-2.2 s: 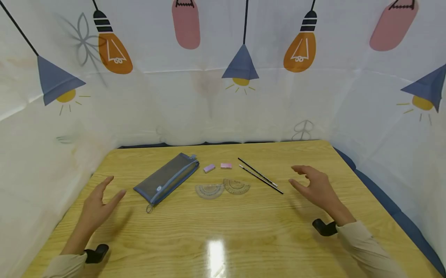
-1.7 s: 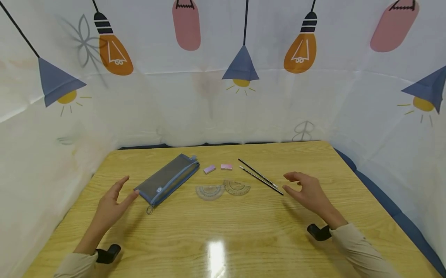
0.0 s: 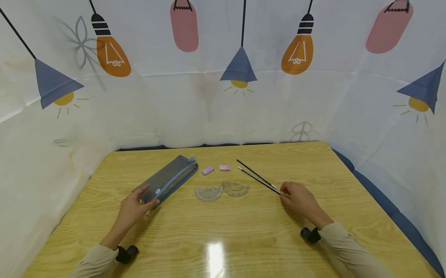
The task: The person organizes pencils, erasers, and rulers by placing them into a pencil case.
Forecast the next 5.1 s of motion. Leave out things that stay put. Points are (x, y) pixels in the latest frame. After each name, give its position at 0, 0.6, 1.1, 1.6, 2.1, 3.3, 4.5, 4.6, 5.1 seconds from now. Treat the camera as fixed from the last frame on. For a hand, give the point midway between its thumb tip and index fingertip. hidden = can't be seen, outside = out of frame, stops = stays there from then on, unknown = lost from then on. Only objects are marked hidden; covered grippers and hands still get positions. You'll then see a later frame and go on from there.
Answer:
black pencil with white eraser tip: (260, 181) (260, 181) (260, 181) (258, 183) (258, 183) (257, 183) (259, 178) (259, 177) (253, 176)
right hand: (283, 196) (282, 197) (279, 195) (280, 194) (282, 194) (280, 193) (281, 183) (281, 182) (277, 181)

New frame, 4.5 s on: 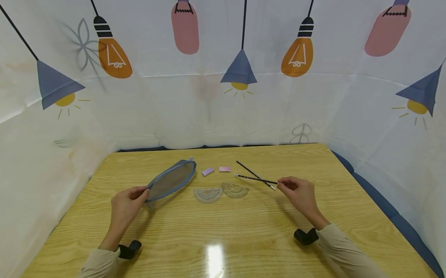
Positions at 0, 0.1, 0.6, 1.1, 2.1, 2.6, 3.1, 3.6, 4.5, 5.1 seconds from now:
gray mesh pencil case with blue zipper: (170, 181) (170, 181) (170, 181) (169, 182) (170, 183) (172, 181) (174, 179) (176, 179) (179, 179) (181, 179)
black pencil with white eraser tip: (259, 180) (258, 179) (252, 178) (242, 182) (224, 181) (213, 180) (204, 177) (196, 178) (189, 179) (186, 180)
left hand: (146, 191) (146, 191) (145, 192) (144, 193) (145, 195) (146, 191) (148, 189) (150, 188) (154, 188) (155, 188)
right hand: (280, 185) (280, 185) (276, 183) (269, 182) (252, 179) (241, 176) (231, 172) (221, 169) (213, 169) (207, 168)

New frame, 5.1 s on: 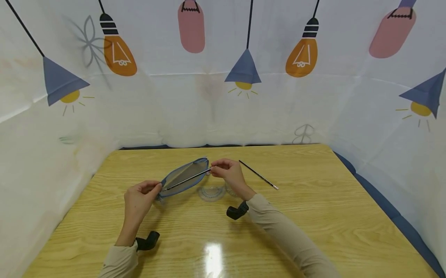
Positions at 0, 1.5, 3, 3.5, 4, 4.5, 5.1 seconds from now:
black pencil with white eraser tip: (190, 178) (181, 182) (180, 178) stops
right hand: (211, 167) (200, 170) (201, 170) (201, 168) (204, 166) (207, 165) (212, 165)

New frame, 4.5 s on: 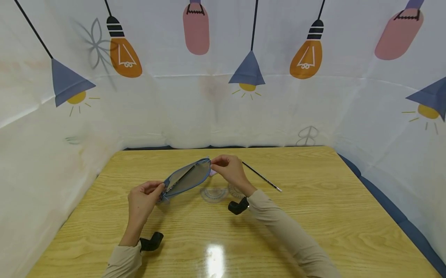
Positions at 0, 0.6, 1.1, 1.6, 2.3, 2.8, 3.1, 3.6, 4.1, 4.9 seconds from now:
right hand: (211, 167) (216, 167) (224, 166) (233, 167) (243, 167) (250, 169) (254, 169) (258, 171) (263, 174) (266, 176)

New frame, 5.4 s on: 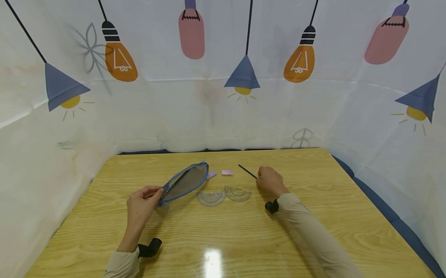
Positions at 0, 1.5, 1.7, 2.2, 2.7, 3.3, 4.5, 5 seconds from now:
gray mesh pencil case with blue zipper: (185, 182) (185, 182) (185, 182) (181, 182) (178, 181) stops
black pencil with white eraser tip: (256, 178) (258, 176) (259, 175) (260, 174) (259, 173) (256, 174) (248, 169) (241, 169)
left hand: (161, 191) (161, 192) (161, 191) (157, 190) (152, 190) stops
right hand: (260, 180) (263, 178) (264, 176) (266, 178) (263, 177) (259, 178) (249, 175) (241, 174)

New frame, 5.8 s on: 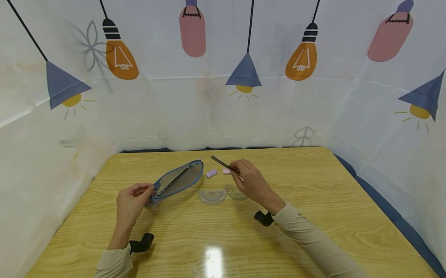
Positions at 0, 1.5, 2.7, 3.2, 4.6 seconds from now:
black pencil with white eraser tip: (233, 170) (214, 178) (198, 183) (194, 185) (185, 186)
right hand: (230, 172) (209, 181) (198, 182) (196, 184) (186, 186)

